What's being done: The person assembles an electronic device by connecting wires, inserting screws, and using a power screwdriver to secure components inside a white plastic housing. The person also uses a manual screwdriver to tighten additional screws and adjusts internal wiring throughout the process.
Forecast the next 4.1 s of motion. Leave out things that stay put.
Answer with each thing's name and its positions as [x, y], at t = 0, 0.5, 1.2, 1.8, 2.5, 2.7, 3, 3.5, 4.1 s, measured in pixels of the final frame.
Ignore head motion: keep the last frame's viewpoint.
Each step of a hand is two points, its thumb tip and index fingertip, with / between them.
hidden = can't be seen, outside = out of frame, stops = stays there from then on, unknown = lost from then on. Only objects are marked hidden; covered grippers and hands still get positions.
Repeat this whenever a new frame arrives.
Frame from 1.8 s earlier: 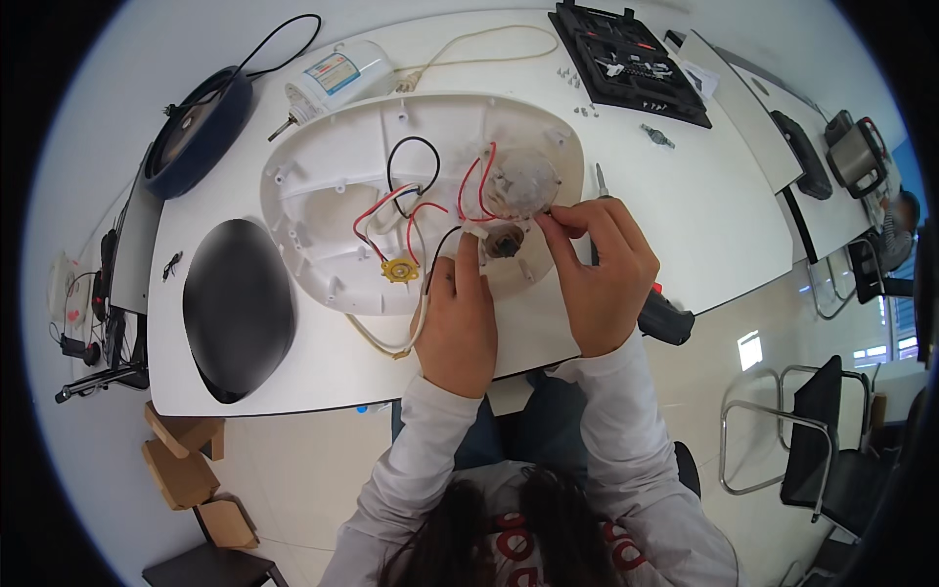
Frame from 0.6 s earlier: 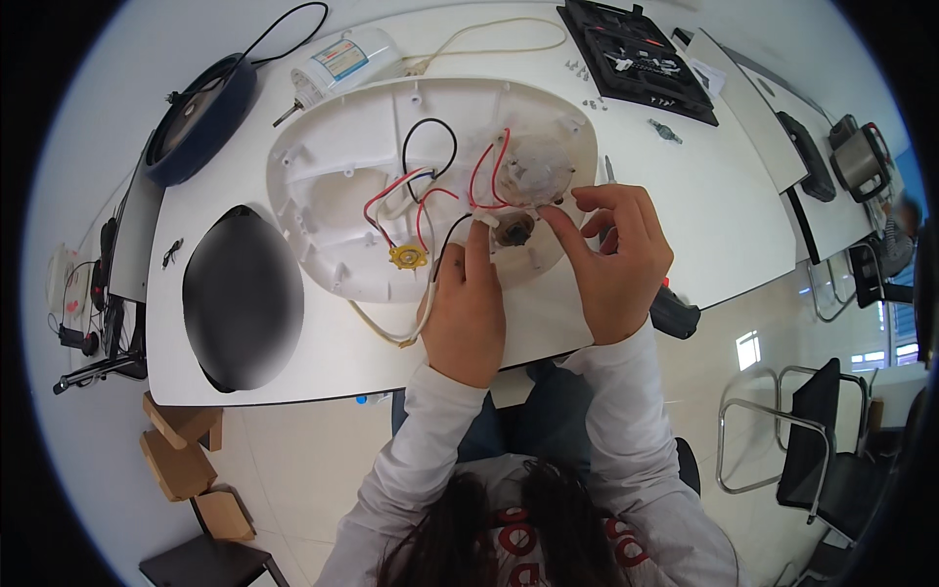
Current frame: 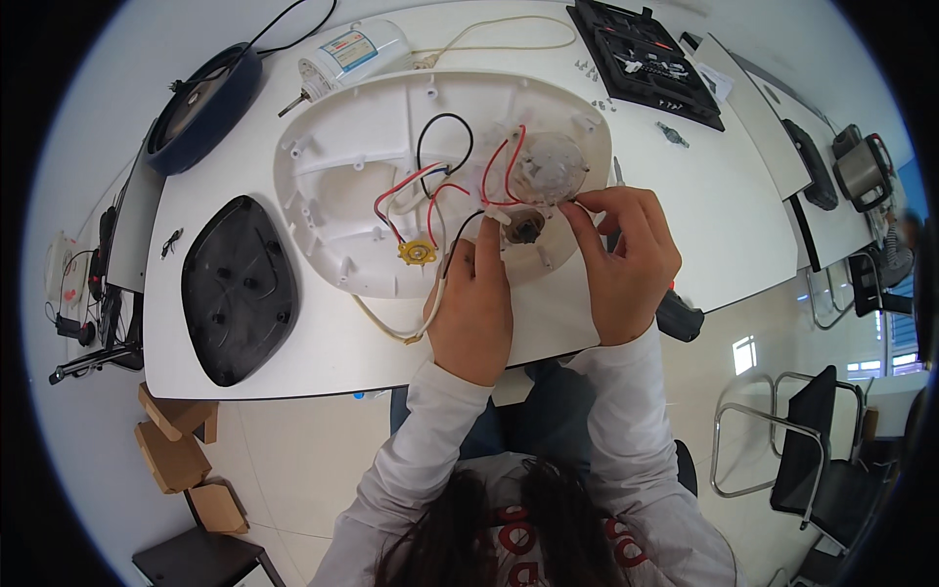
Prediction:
black and red power screwdriver: [672, 310] [672, 310] [672, 310] [672, 310] [672, 310] [672, 310] [672, 310] [625, 271] [681, 255]
small metal screw: [571, 201] [574, 196] [649, 119] [690, 119] [682, 117] hidden hidden hidden hidden
right hand: [570, 211]/[590, 200] [573, 207]/[583, 197] [651, 124]/[656, 120] [693, 122]/[695, 121] [687, 119]/[686, 119] [693, 118]/[693, 118] [702, 123]/[702, 112] [642, 333]/[655, 253] [677, 302]/[694, 270]

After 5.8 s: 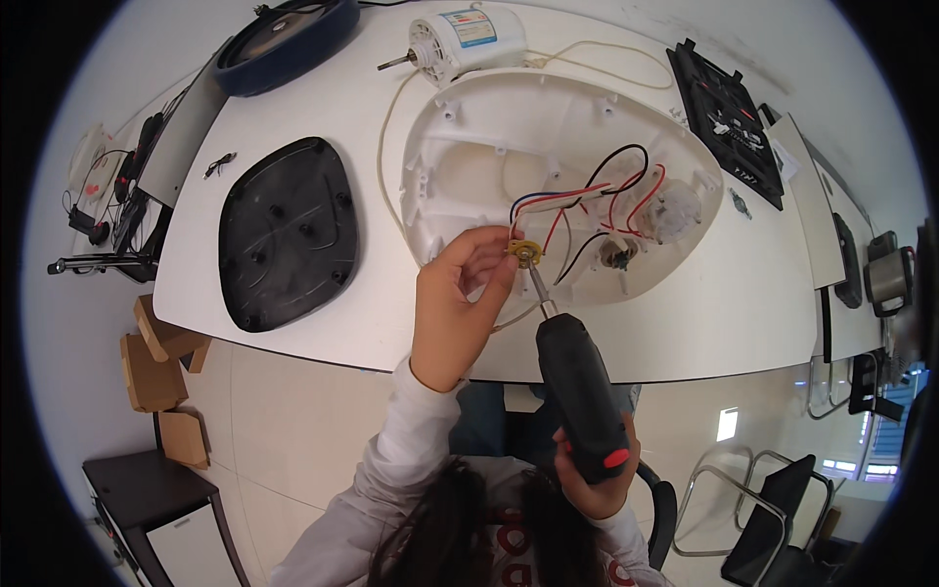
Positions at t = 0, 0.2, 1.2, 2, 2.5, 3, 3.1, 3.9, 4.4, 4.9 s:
black and red power screwdriver: [578, 384] [582, 385] [581, 392] [579, 399] [582, 403] [587, 415] [587, 418] [714, 347] [695, 316] [696, 316]
yellow rotary switch with wires: [524, 251] [528, 252] [547, 256] [564, 256] [567, 259] [560, 275] [559, 279] [550, 276] [550, 276] [555, 298]
small metal screw: hidden hidden hidden hidden hidden hidden hidden hidden [547, 276] [548, 301]
left hand: [513, 261]/[512, 227] [517, 263]/[521, 234] [536, 270]/[539, 242] [551, 271]/[550, 243] [553, 274]/[556, 244] [547, 282]/[548, 261] [544, 284]/[544, 265] [538, 277]/[543, 262] [535, 270]/[544, 260] [536, 297]/[548, 284]
right hand: [547, 459]/[586, 410] [549, 459]/[589, 411] [544, 464]/[587, 421] [532, 468]/[578, 422] [534, 471]/[579, 425] [541, 484]/[580, 437] [544, 486]/[580, 440] [690, 385]/[722, 366] [671, 350]/[713, 329] [563, 325]/[571, 305]

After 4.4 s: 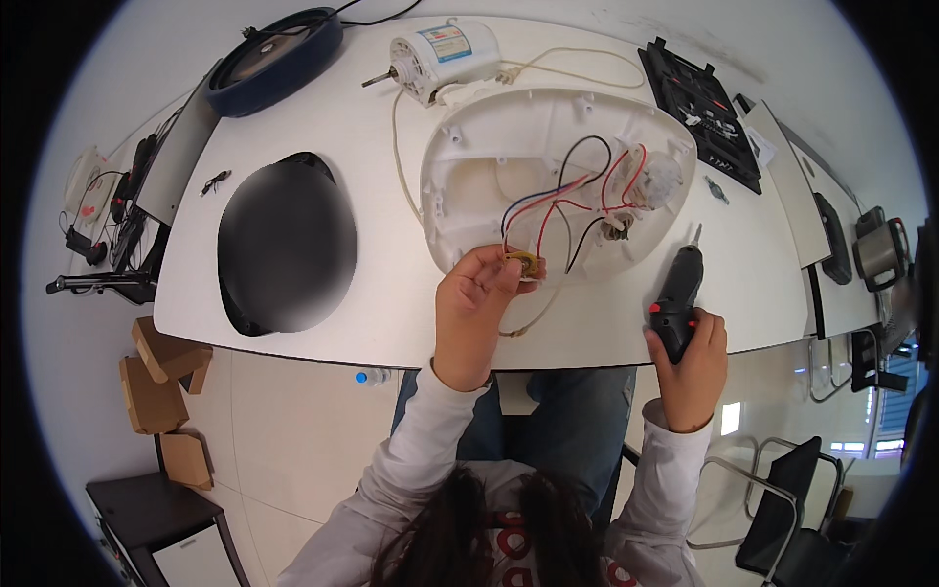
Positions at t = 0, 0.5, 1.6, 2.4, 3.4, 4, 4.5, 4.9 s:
black and red power screwdriver: [676, 299] [675, 296] [675, 296] [675, 296] [675, 296] [683, 317] [737, 320] [732, 316]
yellow rotary switch with wires: [525, 264] [529, 279] [478, 256] [472, 273] [496, 268] [530, 271] stops
small metal screw: [525, 267] [525, 287] [652, 306] [732, 182] hidden hidden hidden hidden
left hand: [513, 262]/[522, 253] [514, 286]/[526, 274] [486, 264]/[482, 246] [471, 283]/[475, 267] [494, 280]/[501, 257] [516, 288]/[512, 275] [509, 283]/[516, 271] [506, 283]/[516, 268]
right hand: [656, 334]/[696, 310] [541, 309]/[546, 287] [656, 313]/[674, 304] [730, 184]/[733, 183] [727, 272]/[729, 255] [670, 377]/[699, 327] [703, 397]/[716, 349] [697, 395]/[712, 350]

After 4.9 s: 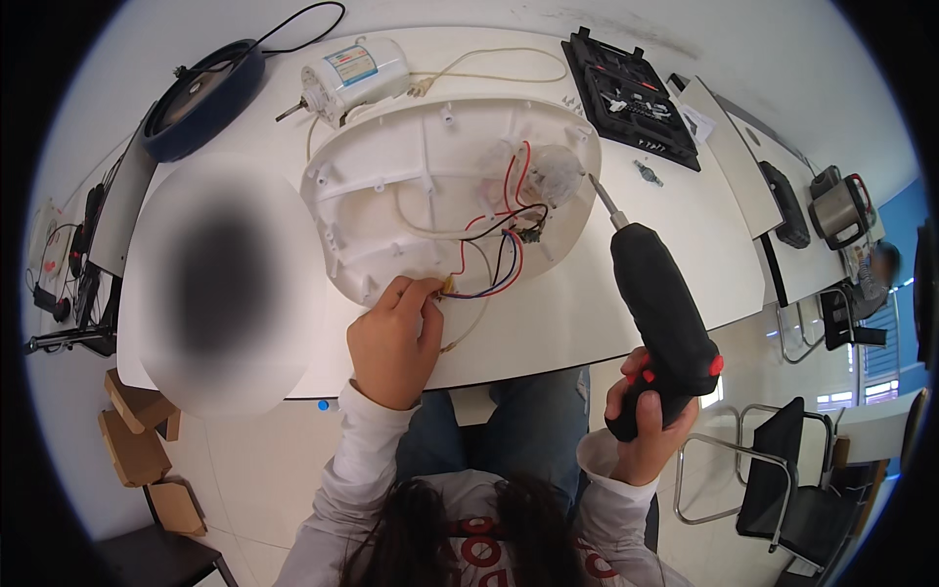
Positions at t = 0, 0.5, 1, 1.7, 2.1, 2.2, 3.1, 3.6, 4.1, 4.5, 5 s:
black and red power screwdriver: [662, 311] [654, 311] [651, 312] [652, 309] [658, 300] [655, 298] [661, 284] [675, 287] [676, 295] [660, 299] [650, 302]
left hand: [427, 302]/[435, 286] [427, 302]/[438, 284] [424, 302]/[440, 284] [427, 301]/[440, 286] [424, 302]/[438, 288] [423, 303]/[437, 288] [425, 304]/[438, 291] [459, 275]/[479, 239] [552, 194]/[556, 139] [554, 202]/[544, 154] [556, 197]/[546, 153]
right hand: [638, 395]/[651, 345] [632, 398]/[647, 346] [632, 400]/[647, 347] [630, 397]/[645, 346] [639, 395]/[650, 343] [638, 393]/[648, 341] [661, 381]/[662, 332] [664, 380]/[661, 328] [652, 386]/[652, 337] [640, 396]/[641, 341] [609, 402]/[634, 350]

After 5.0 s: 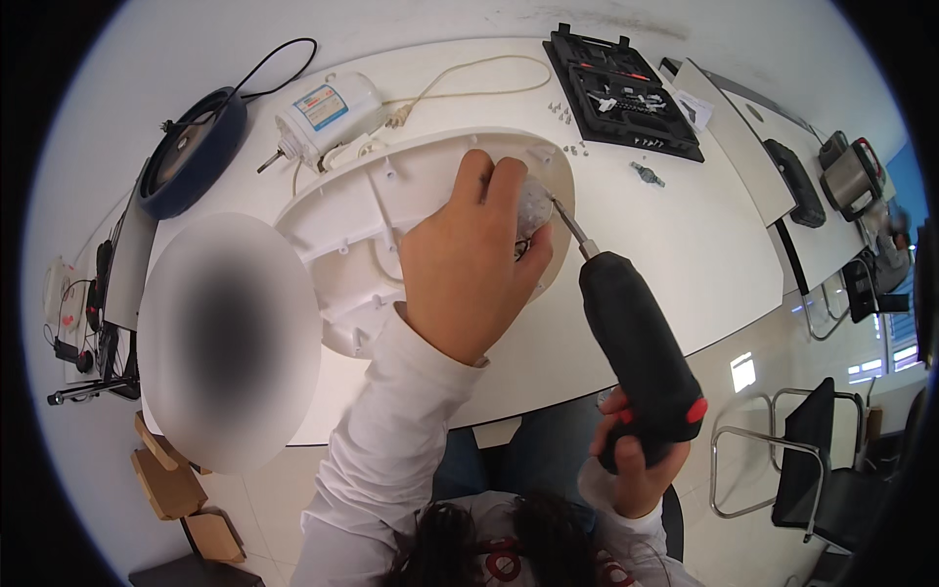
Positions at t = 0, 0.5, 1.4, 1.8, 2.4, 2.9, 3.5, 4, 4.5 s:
black and red power screwdriver: [638, 345] [639, 343] [657, 325] [664, 312] [662, 311] [661, 310] [626, 349] [612, 352] [612, 355]
right hand: [607, 441]/[635, 380] [605, 441]/[633, 387] [645, 426]/[656, 364] [654, 414]/[664, 351] [651, 415]/[668, 352] [649, 412]/[668, 347] [613, 437]/[634, 389] [600, 439]/[619, 387] [602, 444]/[620, 390]

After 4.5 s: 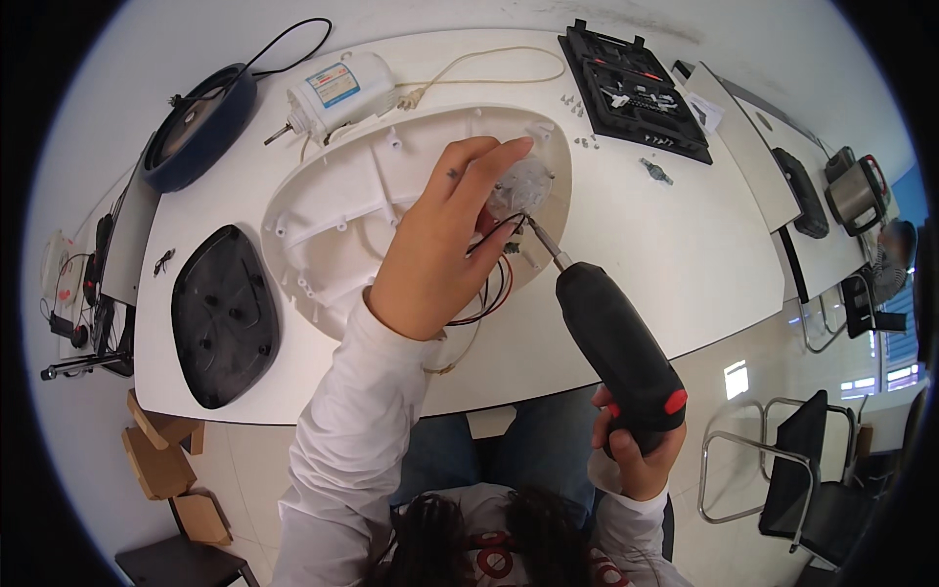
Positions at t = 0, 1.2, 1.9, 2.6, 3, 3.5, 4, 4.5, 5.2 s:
left hand: [503, 230]/[526, 152] [502, 228]/[526, 151] [495, 225]/[526, 151] [498, 223]/[524, 152] [498, 224]/[523, 147] [499, 224]/[523, 148] [495, 225]/[521, 148] [482, 216]/[509, 150] [478, 208]/[515, 148]
right hand: [606, 434]/[625, 382] [597, 433]/[624, 384] [602, 430]/[647, 361] [600, 429]/[644, 358] [606, 440]/[650, 377] [597, 431]/[639, 369] [595, 436]/[638, 371] [583, 443]/[632, 366] [581, 436]/[629, 365]

